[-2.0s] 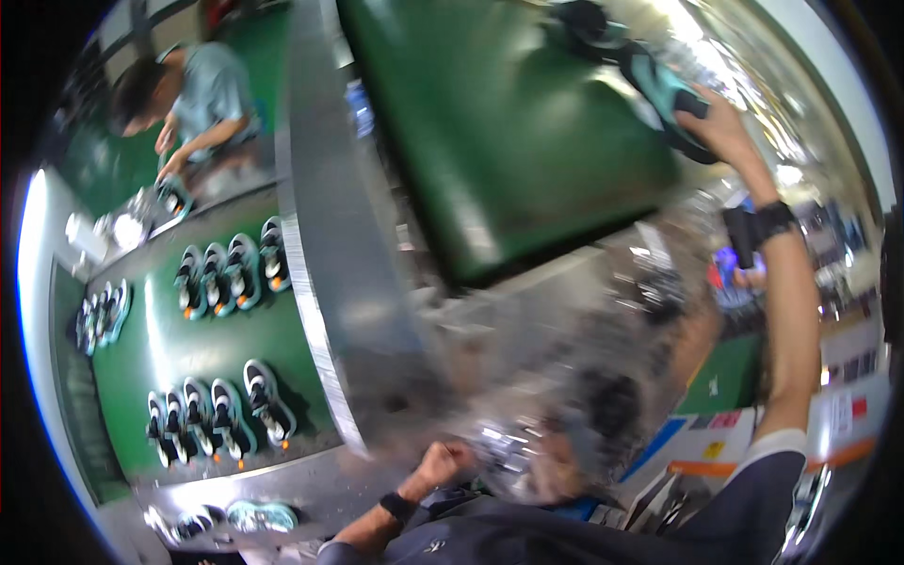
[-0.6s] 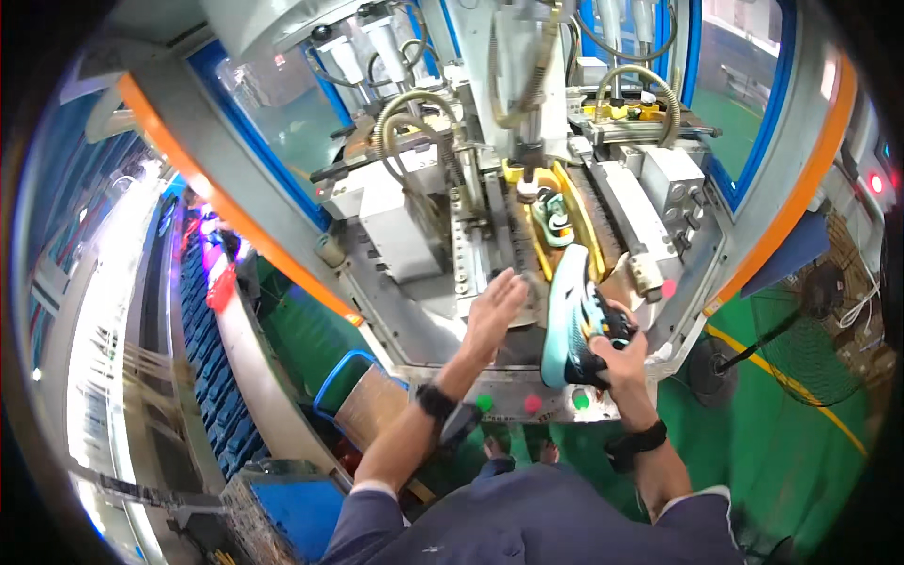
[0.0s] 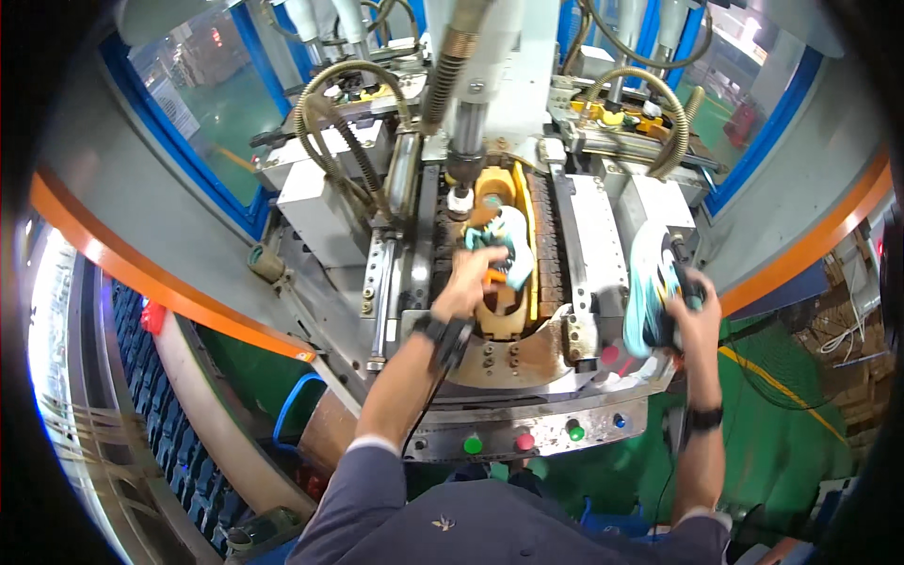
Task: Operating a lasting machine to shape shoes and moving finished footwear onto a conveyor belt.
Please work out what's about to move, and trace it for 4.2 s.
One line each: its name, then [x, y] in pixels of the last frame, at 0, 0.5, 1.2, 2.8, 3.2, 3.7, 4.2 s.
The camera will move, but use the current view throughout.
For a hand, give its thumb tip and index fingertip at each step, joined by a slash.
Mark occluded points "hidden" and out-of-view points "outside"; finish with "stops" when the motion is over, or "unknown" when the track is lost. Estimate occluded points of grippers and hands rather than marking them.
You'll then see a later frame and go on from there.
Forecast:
black and teal sneaker: [658, 290] [498, 236] [490, 239] hidden hidden hidden hidden
black and teal sneaker: [501, 246] [344, 478] outside outside outside hidden hidden
black and teal sneaker: hidden hidden hidden hidden hidden outside [539, 407]
left hand: [504, 253]/[503, 252] [366, 517]/[352, 491] outside outside outside outside [522, 427]/[487, 385]
right hand: [667, 303]/[683, 277] [494, 208]/[507, 198] [444, 413]/[438, 410] unknown

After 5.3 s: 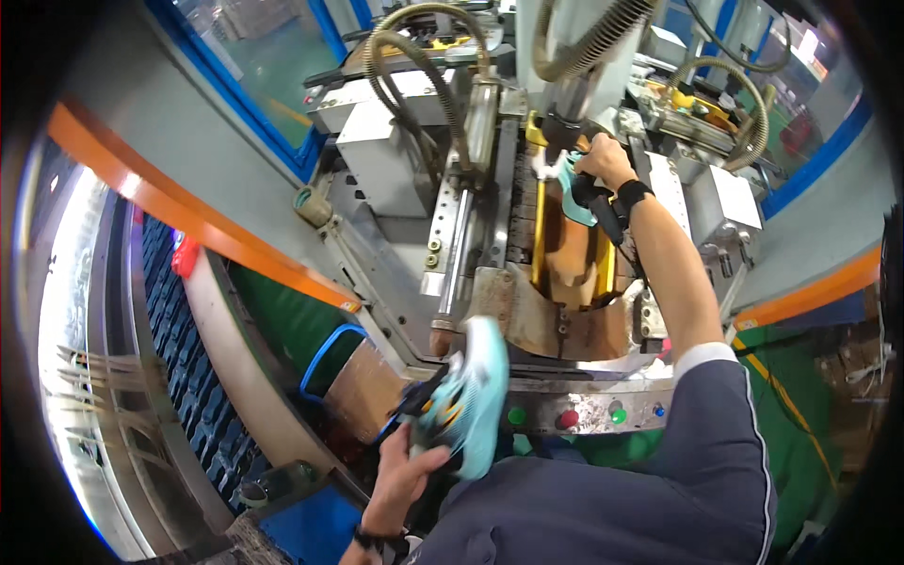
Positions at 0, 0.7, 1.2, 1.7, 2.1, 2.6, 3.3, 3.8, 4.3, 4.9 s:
black and teal sneaker: [460, 400] [432, 529] [433, 554] outside outside outside hidden hidden hidden hidden
left hand: [447, 453]/[436, 406] [433, 542]/[426, 529] [434, 561]/[429, 553] outside/[454, 562] outside outside unknown
right hand: [579, 168]/[595, 155] [499, 386]/[496, 380] [479, 396]/[478, 391] [472, 377]/[472, 375] [246, 470]/[238, 459] [236, 444]/[232, 425] [244, 494]/[243, 481] [249, 518]/[233, 508] [254, 523]/[236, 514] [246, 525]/[234, 517]

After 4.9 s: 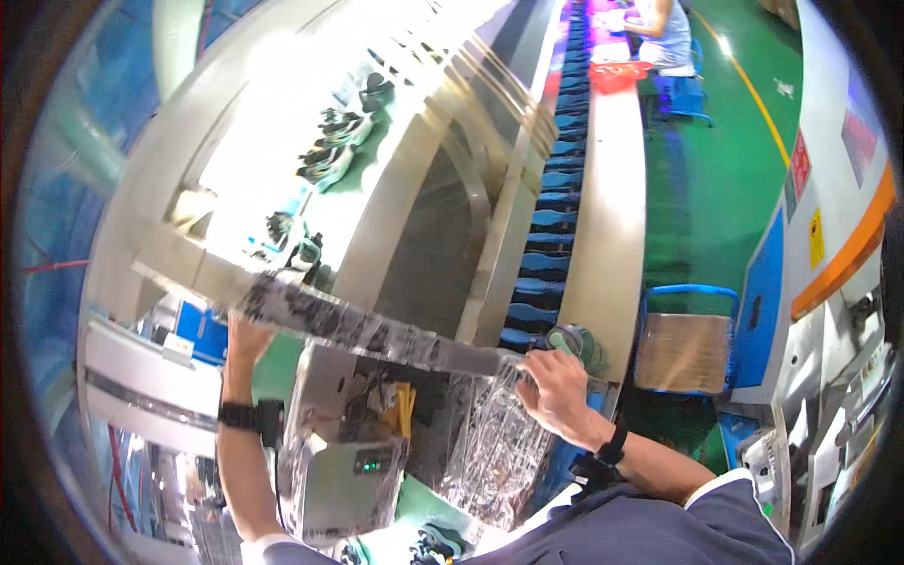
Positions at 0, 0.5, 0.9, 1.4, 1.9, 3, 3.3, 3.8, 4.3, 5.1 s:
black and teal sneaker: [263, 282] [471, 500] [491, 477] [710, 543] hidden hidden hidden hidden hidden hidden
black and teal sneaker: hidden hidden hidden hidden hidden [717, 504] [669, 528] [495, 531] [455, 523] [455, 523]
left hand: [285, 322]/[275, 296] [495, 515]/[451, 499] [528, 506]/[515, 499] [673, 558]/[673, 515] unknown
right hand: [521, 384]/[522, 367] [490, 512]/[483, 438] [519, 499]/[515, 454] [696, 545]/[737, 504] unknown

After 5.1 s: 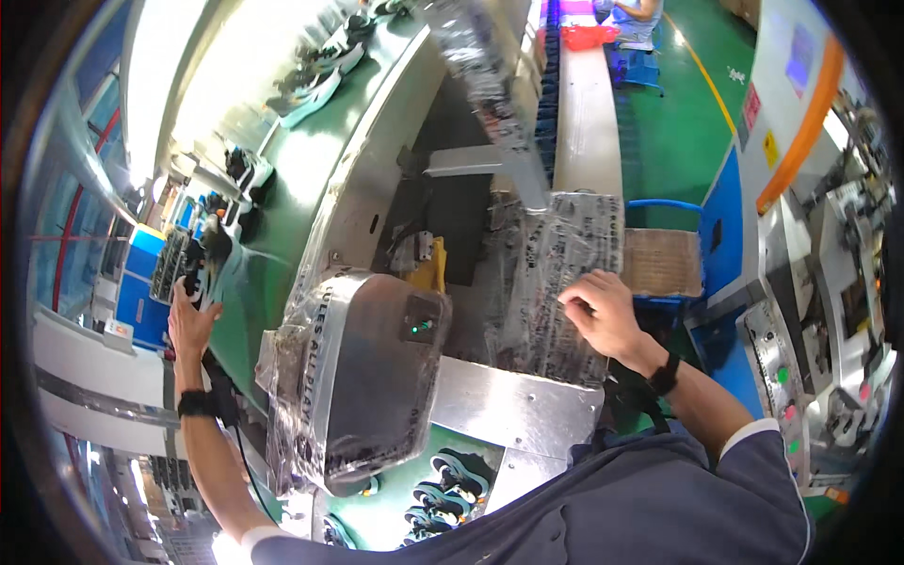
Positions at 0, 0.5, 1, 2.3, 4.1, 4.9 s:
black and teal sneaker: [212, 263] [713, 315] [854, 399] [848, 329] hidden hidden
black and teal sneaker: hidden hidden hidden [817, 307] [455, 497] [455, 497]
pair of black and teal sneakers: [249, 177] [249, 177] [249, 177] [249, 177] [249, 177] [279, 220]
left hand: [216, 309]/[182, 278] [689, 363]/[791, 289] [877, 371]/[876, 354] [788, 334]/[777, 309] [243, 414]/[240, 413] [257, 268]/[236, 253]
right hand: [569, 304]/[569, 301] [740, 361]/[794, 296] [850, 428]/[865, 409] [867, 300]/[872, 307] [630, 191]/[626, 167] [596, 225]/[596, 193]

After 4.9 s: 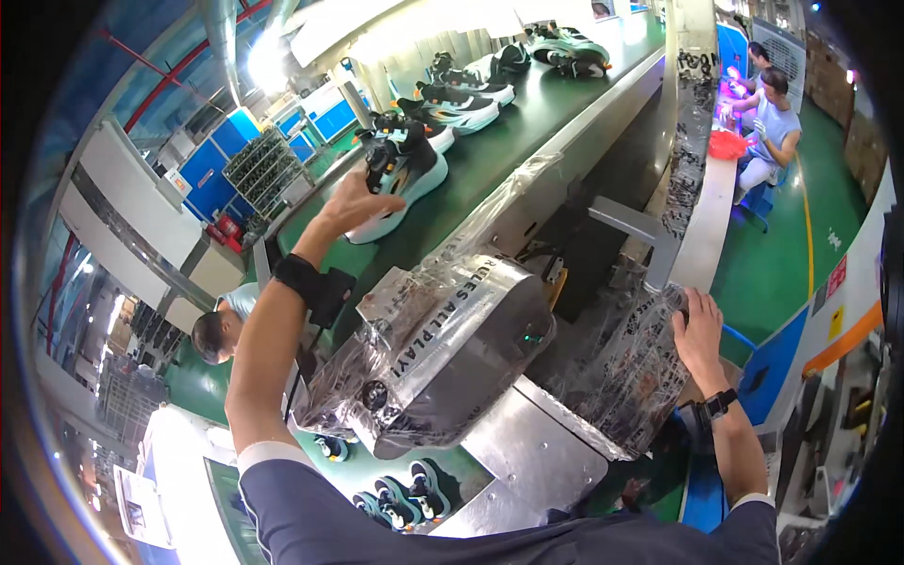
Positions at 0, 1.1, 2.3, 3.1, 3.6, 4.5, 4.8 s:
pair of black and teal sneakers: [400, 172] [381, 207] [352, 222] [376, 190] [465, 543] [500, 514] [500, 514]
pair of black and teal sneakers: [463, 99] [451, 119] [645, 342] [629, 343] [573, 509] [541, 467] [541, 467]
left hand: [396, 200]/[377, 176] [342, 184]/[349, 149] [321, 271]/[312, 244] [351, 295]/[305, 271] outside [486, 517]/[479, 512] [583, 477]/[583, 469]
right hand: [682, 316]/[693, 290] [396, 112]/[414, 90] [656, 349]/[648, 344] [641, 381]/[637, 372] [620, 534]/[622, 530] [602, 457]/[579, 441] [565, 182]/[557, 175]

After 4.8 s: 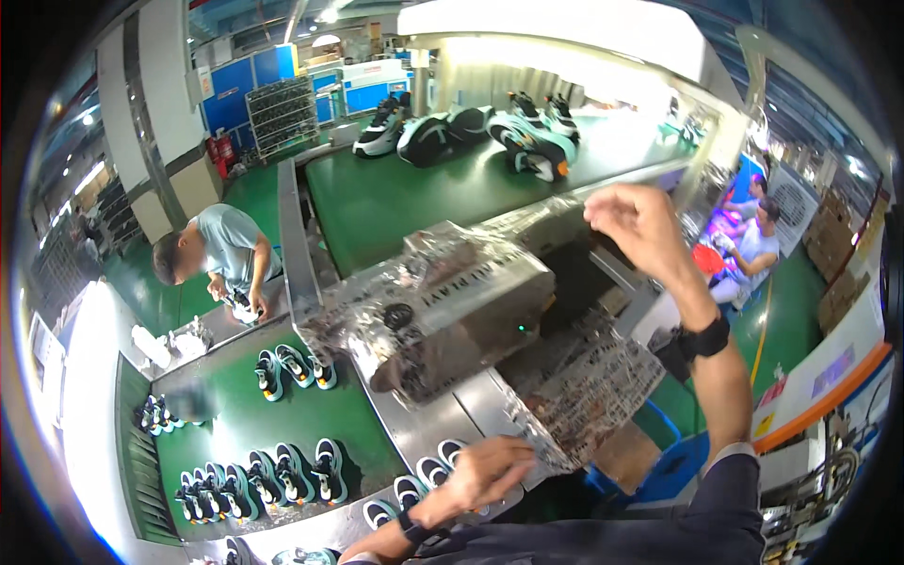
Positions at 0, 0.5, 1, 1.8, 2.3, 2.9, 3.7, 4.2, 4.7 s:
black and teal sneaker: [531, 138] [508, 137] [570, 148] [581, 393] stops
black and teal sneaker: [427, 140] [427, 140] [427, 140] [623, 191] [620, 353] [613, 373] [620, 355] [519, 524] [428, 440]
black and teal sneaker: [381, 127] [381, 127] [381, 127] [381, 127] [381, 127] [356, 129] [529, 271] [432, 434] [448, 415]
left hand: [526, 467]/[528, 459] [410, 456]/[409, 454] [318, 208]/[303, 200] [563, 177]/[610, 138] [521, 245]/[532, 196] [349, 155]/[325, 129] [447, 315]/[474, 237] [402, 446]/[396, 427] [413, 377]/[414, 362]
right hand: [596, 214]/[590, 208] [498, 155]/[519, 122] [575, 147]/[583, 102] [685, 313]/[665, 270] [649, 380]/[666, 342] [625, 400]/[654, 373] [653, 383]/[661, 373] [573, 540]/[581, 513] [435, 454]/[440, 443]

